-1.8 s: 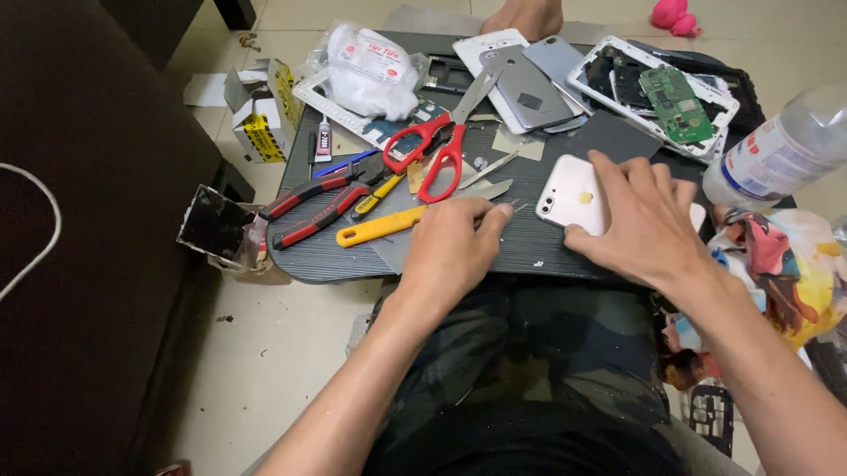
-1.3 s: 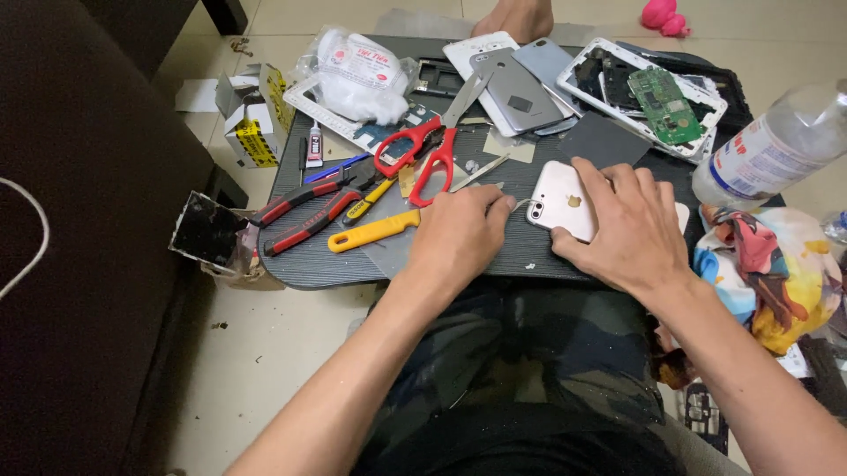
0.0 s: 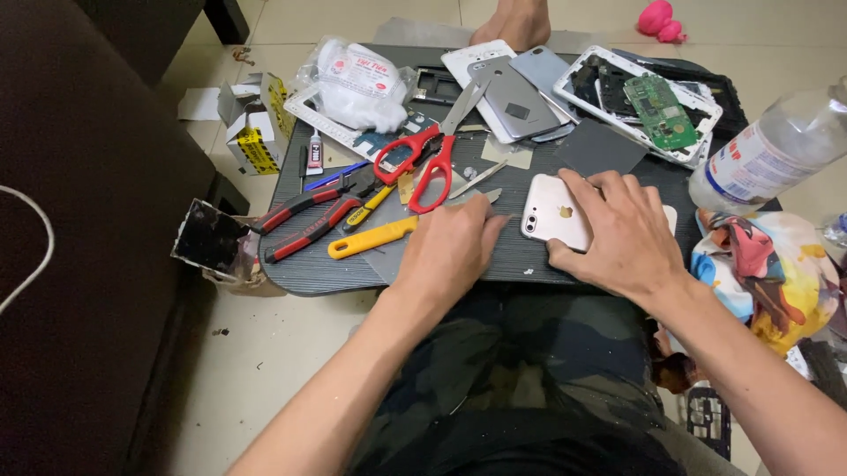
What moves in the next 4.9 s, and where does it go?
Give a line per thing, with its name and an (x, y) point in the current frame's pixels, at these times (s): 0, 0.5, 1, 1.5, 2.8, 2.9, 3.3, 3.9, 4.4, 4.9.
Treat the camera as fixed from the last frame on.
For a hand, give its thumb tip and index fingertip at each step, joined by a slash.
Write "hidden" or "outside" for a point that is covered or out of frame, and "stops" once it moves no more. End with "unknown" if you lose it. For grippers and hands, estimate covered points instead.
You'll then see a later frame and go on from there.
white phone back cover: (596, 217) (595, 217) (596, 220) (595, 221) (596, 223) (597, 221) (609, 187) (570, 215) (577, 231) (578, 229)
silver curved tweezers: (508, 217) (509, 225) (503, 213) (487, 197) (528, 207) (538, 219) (484, 177) (497, 219) (449, 234) (450, 238)
left hand: (493, 220)/(484, 225) (495, 226)/(485, 231) (500, 222)/(491, 220) (475, 208)/(480, 195) (517, 219)/(515, 217) (525, 228)/(524, 227) (480, 186)/(476, 180) (495, 228)/(488, 225) (489, 242)/(494, 236) (487, 248)/(495, 243)
right hand: (545, 243)/(566, 176) (543, 243)/(565, 176) (542, 246)/(570, 175) (537, 249)/(565, 180) (535, 251)/(560, 184) (536, 250)/(560, 184) (572, 194)/(574, 160) (531, 229)/(553, 178) (511, 234)/(549, 191) (509, 231)/(551, 191)

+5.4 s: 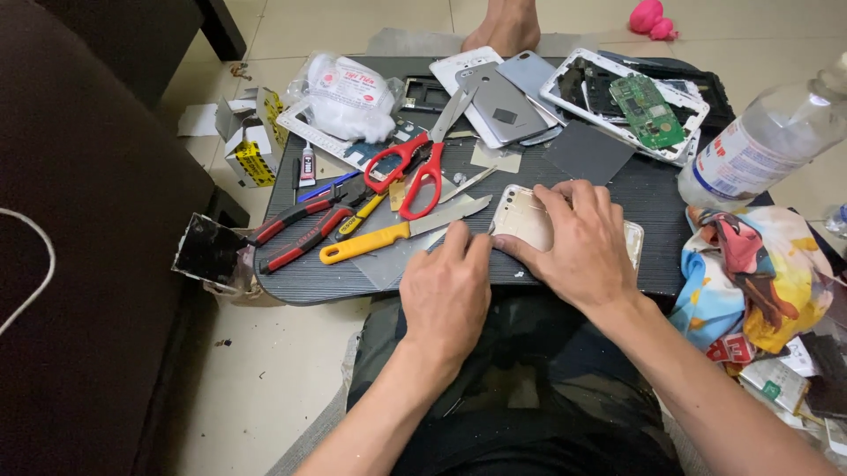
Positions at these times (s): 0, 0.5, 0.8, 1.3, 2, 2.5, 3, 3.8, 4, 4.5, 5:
white phone back cover: (566, 231) (566, 231) (566, 232) (566, 230) (568, 231) (518, 276) (490, 260) stops
left hand: (476, 254)/(482, 248) (476, 247)/(478, 240) (474, 247)/(478, 237) (476, 252)/(478, 243) (476, 245)/(472, 237) (484, 222)/(476, 223) (499, 227)/(490, 228) (503, 218)/(493, 220) stops
right hand: (496, 237)/(539, 194) (497, 237)/(536, 195) (499, 239)/(536, 196) (497, 239)/(536, 194) (496, 234)/(545, 194) (554, 213)/(550, 202) (547, 233)/(546, 227) (545, 224)/(549, 233) stops

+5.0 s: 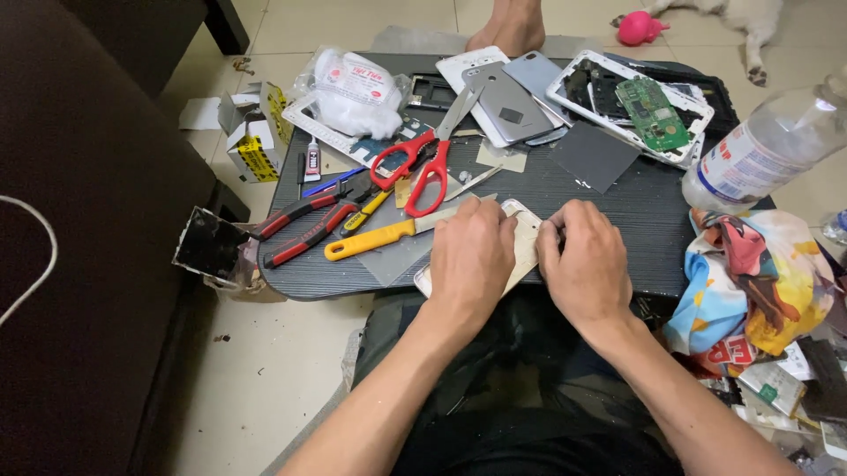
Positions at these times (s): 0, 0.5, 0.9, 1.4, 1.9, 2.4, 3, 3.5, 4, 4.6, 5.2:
white phone back cover: (490, 255) (490, 256) (500, 252) (527, 234) (564, 206) (548, 202) (534, 213) (519, 211) stops
silver curved tweezers: hidden hidden (494, 197) (431, 190) (416, 206) (401, 222) stops
slim metal scraping tool: (474, 180) (474, 180) (474, 180) (474, 180) (474, 180) hidden hidden (561, 177) (572, 186) (563, 186) (563, 185)
left hand: (512, 219)/(501, 224) (509, 221)/(498, 224) (506, 206)/(487, 200) (426, 206)/(419, 185) (413, 199)/(403, 177) (467, 180)/(462, 173) (497, 182)/(511, 175) (577, 203)/(571, 210) (579, 213)/(567, 218) (572, 212)/(554, 223) (573, 212)/(555, 220)
right hand: (548, 222)/(552, 232) (551, 223)/(554, 235) (562, 224)/(568, 233) (608, 227)/(615, 233) (644, 229)/(652, 233) (574, 245)/(634, 195) (551, 271)/(590, 198) (544, 259)/(581, 202) stops

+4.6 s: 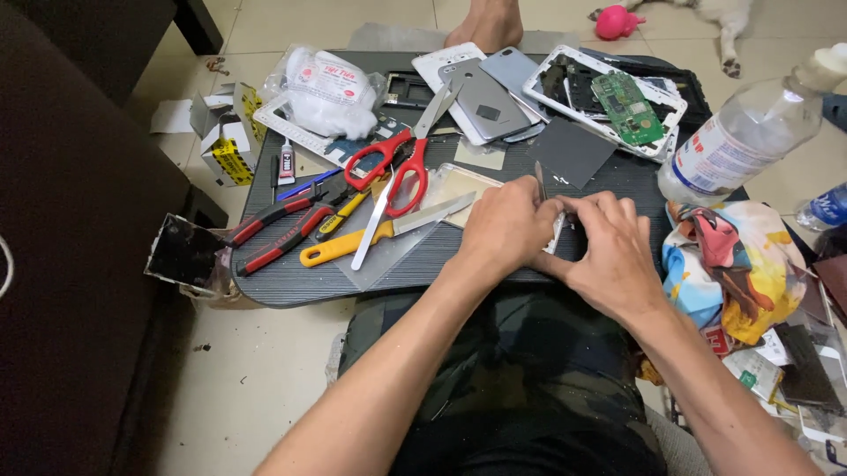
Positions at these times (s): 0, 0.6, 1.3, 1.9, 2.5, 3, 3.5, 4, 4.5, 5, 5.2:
left hand: (551, 207)/(534, 219) (552, 207)/(535, 215) (554, 210)/(541, 221) (558, 213)/(544, 213) (552, 206)/(539, 210) (559, 213)/(550, 215) (552, 209)/(542, 214) (552, 210)/(541, 219) (564, 221)/(548, 222) (557, 213)/(546, 229) (559, 214)/(546, 226)

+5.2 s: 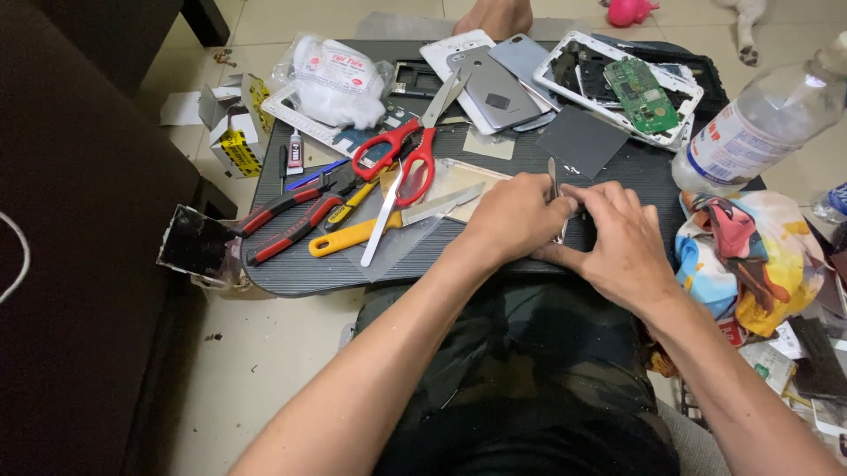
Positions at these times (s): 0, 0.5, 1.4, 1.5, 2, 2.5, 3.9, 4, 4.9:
white phone back cover: (504, 202) (504, 205) (503, 204) (504, 203) (502, 204) (504, 207) (533, 193) (540, 194) (555, 141)
slim metal scraping tool: (552, 178) (542, 176) (557, 182) (545, 178) (546, 180) (539, 192) (465, 179) (459, 177) (479, 198)
left hand: (565, 204)/(552, 217) (555, 196)/(544, 207) (560, 209)/(548, 219) (558, 201)/(545, 209) (559, 203)/(546, 212) (552, 215)/(553, 207) (486, 191)/(488, 177) (476, 191)/(471, 168) (499, 210)/(497, 196)
right hand: (534, 253)/(563, 189) (531, 252)/(563, 189) (538, 253)/(560, 190) (532, 253)/(562, 189) (534, 254)/(560, 189) (530, 251)/(561, 188) (553, 250)/(608, 188) (577, 220)/(621, 187) (554, 195)/(559, 185)

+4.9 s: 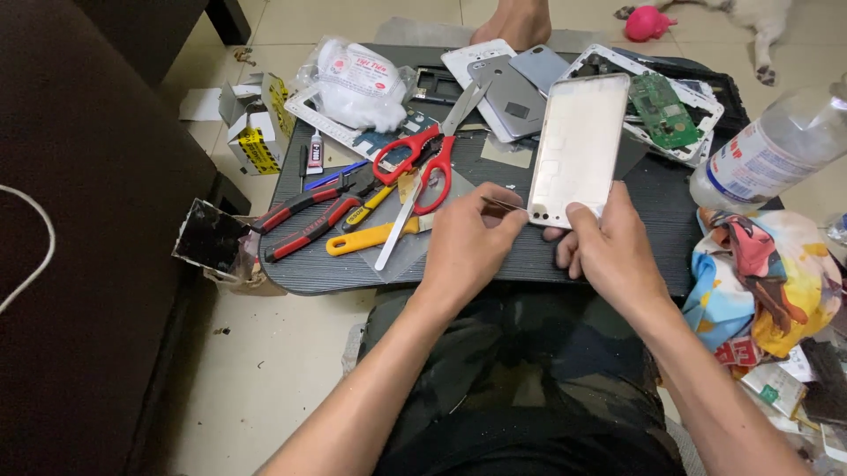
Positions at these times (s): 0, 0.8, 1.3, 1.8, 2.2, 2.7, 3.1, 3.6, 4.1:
white phone back cover: (578, 151) (571, 142) (556, 142) stops
slim metal scraping tool: (500, 204) (517, 183) (512, 171) (499, 169) (495, 168) (519, 160) (498, 163) (504, 166) (509, 164)
left hand: (520, 216)/(518, 203) (520, 199)/(523, 197) (520, 196)/(509, 199) (517, 185)/(513, 188) (511, 181)/(509, 185) (529, 179)/(516, 185) (517, 182)/(509, 191) (519, 183)/(513, 191) (526, 183)/(514, 190)

